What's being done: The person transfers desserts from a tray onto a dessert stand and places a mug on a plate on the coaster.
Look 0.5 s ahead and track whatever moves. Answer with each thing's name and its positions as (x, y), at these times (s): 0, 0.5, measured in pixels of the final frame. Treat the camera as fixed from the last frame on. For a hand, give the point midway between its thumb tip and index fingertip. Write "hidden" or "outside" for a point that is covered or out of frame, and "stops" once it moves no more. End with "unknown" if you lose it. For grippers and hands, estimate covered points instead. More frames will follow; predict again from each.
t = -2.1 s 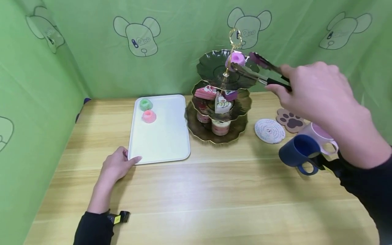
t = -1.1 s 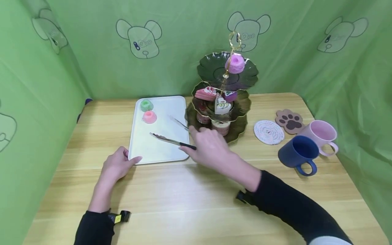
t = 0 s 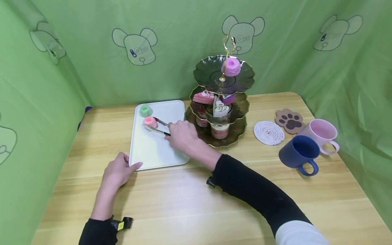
metal tongs with black handle: (165, 129) (187, 116)
pink mini bundt cake: (150, 122) (157, 99)
right hand: (171, 134) (191, 120)

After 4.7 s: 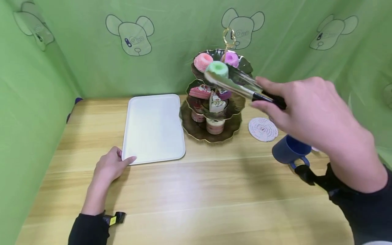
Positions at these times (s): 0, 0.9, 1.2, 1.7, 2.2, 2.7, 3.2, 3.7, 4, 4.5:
metal tongs with black handle: (254, 91) (262, 92) (207, 133) (167, 136) (158, 129) (159, 130) stops
right hand: (255, 92) (263, 93) (208, 130) (172, 133) (164, 127) (164, 132) (221, 142) (253, 117) (258, 124) (259, 126)

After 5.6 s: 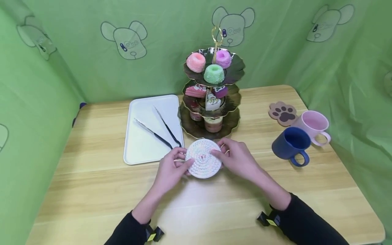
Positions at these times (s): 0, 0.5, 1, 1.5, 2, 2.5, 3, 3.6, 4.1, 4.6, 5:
round white woven coaster: (203, 159) (203, 164) (204, 165) (201, 171) stops
dark blue mug: (292, 144) (292, 144) (292, 144) (292, 144) (291, 142) (246, 145) (209, 153) (203, 157) stops
left hand: (194, 157) (194, 160) (191, 159) (169, 159) (169, 158) (157, 147) (150, 146) (150, 141) (151, 141) (156, 142) (155, 145)
right hand: (215, 151) (215, 157) (221, 155) (309, 153) (303, 159) (264, 163) (226, 169) (219, 172) (226, 164) (273, 117) (276, 103)

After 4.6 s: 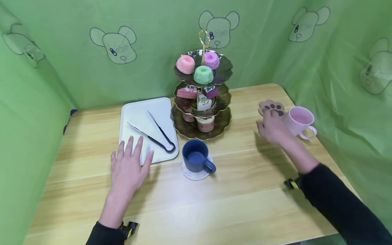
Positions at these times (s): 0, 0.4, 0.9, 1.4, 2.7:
brown paw-print coaster: (272, 108) (266, 109) (260, 110) (255, 111) (245, 151)
right hand: (262, 114) (265, 101) unknown

